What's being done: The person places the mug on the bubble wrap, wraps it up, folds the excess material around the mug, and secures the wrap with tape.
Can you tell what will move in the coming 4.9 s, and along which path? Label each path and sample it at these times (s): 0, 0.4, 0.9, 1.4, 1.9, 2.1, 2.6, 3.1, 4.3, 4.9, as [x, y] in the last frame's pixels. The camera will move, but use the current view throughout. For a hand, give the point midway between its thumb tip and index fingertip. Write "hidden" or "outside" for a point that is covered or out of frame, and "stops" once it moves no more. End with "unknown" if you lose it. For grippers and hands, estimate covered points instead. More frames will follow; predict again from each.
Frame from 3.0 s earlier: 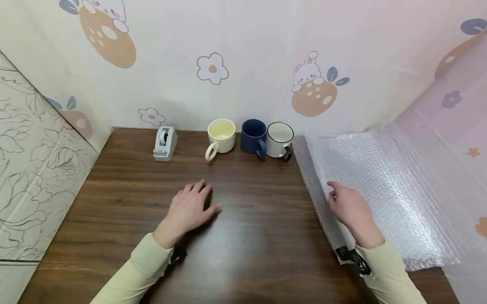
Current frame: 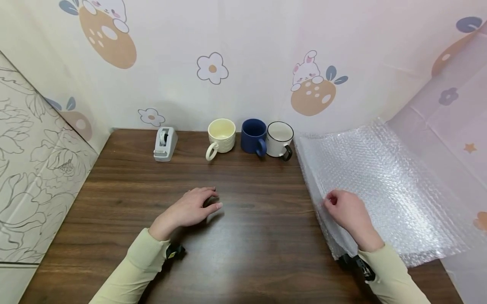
bubble wrap sheet: [377, 190] [383, 185] [350, 187] [297, 187] [267, 209] [262, 200] [238, 213] [240, 214] [246, 222] [246, 224]
left hand: [226, 201] [227, 200] [235, 197] [224, 171] [216, 190] [210, 193] [183, 200] [187, 205] [201, 230] [201, 218]
right hand: [336, 202] [362, 192] [348, 204] [296, 253] [275, 270] [295, 237] [328, 223] [339, 225] [340, 223] [324, 182]

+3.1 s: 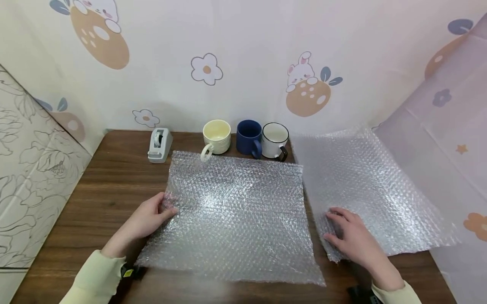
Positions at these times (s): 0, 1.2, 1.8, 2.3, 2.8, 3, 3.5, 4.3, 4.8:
bubble wrap sheet: [234, 216] [240, 224] stops
white mug with black rim: [274, 140] [274, 140] [274, 140] [274, 140] [274, 140] [273, 141] [276, 140] [274, 156] [249, 189]
left hand: [181, 207] [196, 232] [196, 220] [183, 197] [179, 189] stops
right hand: [334, 226] [335, 224] [319, 183] [298, 160] [288, 155] [287, 154] [292, 153] [301, 173] [283, 205]

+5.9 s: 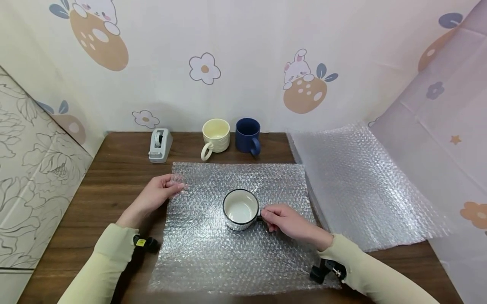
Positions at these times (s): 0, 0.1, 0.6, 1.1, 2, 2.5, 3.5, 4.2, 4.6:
bubble wrap sheet: [241, 225] [241, 226] [243, 228] [246, 231] [245, 231] [247, 231] [251, 230] stops
left hand: [189, 183] [190, 182] [206, 181] [230, 196] [241, 216] [239, 215] [238, 220] [234, 220] [236, 217]
right hand: [273, 221] [272, 221] [270, 215] [270, 214] [271, 213] [271, 212] [293, 173] [298, 185] [296, 183]

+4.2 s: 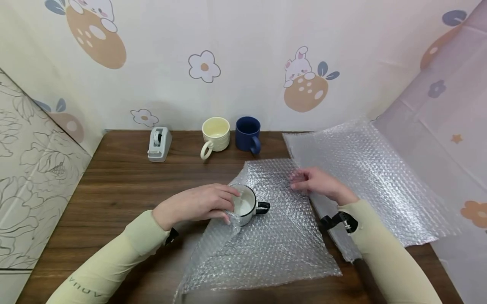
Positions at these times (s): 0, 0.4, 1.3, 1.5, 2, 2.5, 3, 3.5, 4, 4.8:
left hand: [235, 221] [236, 217] [238, 218] [238, 219] [238, 218] [238, 214] [245, 220] [248, 221] [248, 219] [246, 215]
right hand: [298, 184] [296, 183] [278, 182] [273, 185] [261, 202] [255, 207] [257, 210] [263, 213] [257, 214] [249, 215]

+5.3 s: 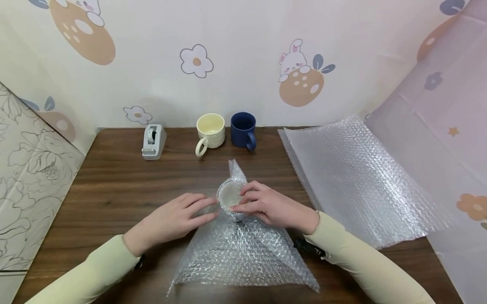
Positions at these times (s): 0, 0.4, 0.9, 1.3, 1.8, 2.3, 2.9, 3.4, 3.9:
bubble wrap sheet: [240, 233] [240, 233] [241, 230] [244, 222] [246, 220] [247, 220] [246, 222] [247, 221] [250, 219]
left hand: [216, 218] [193, 252] [204, 248] [218, 213] [237, 189] [240, 207] [240, 214] [241, 216] [239, 221]
right hand: [245, 213] [246, 212] [246, 212] [245, 213] [256, 215] [254, 214] [249, 209] [250, 208] [273, 208]

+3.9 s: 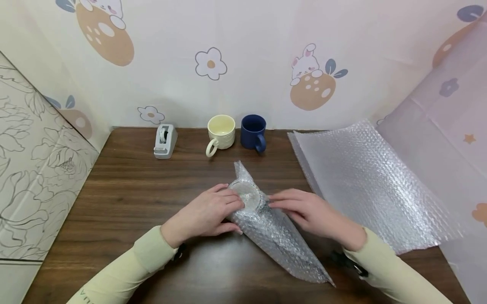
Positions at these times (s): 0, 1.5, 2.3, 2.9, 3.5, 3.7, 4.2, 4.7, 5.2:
bubble wrap sheet: [260, 220] [262, 219] [261, 219] [253, 209] [247, 208] [247, 208] [247, 208] [246, 208] [242, 207]
left hand: [249, 221] [250, 217] [251, 217] [252, 218] [249, 216] [244, 212] [247, 211] [247, 210] [196, 164]
right hand: [283, 210] [304, 247] [306, 259] [279, 204] [259, 194] [260, 195] [260, 197] [261, 216] [260, 215]

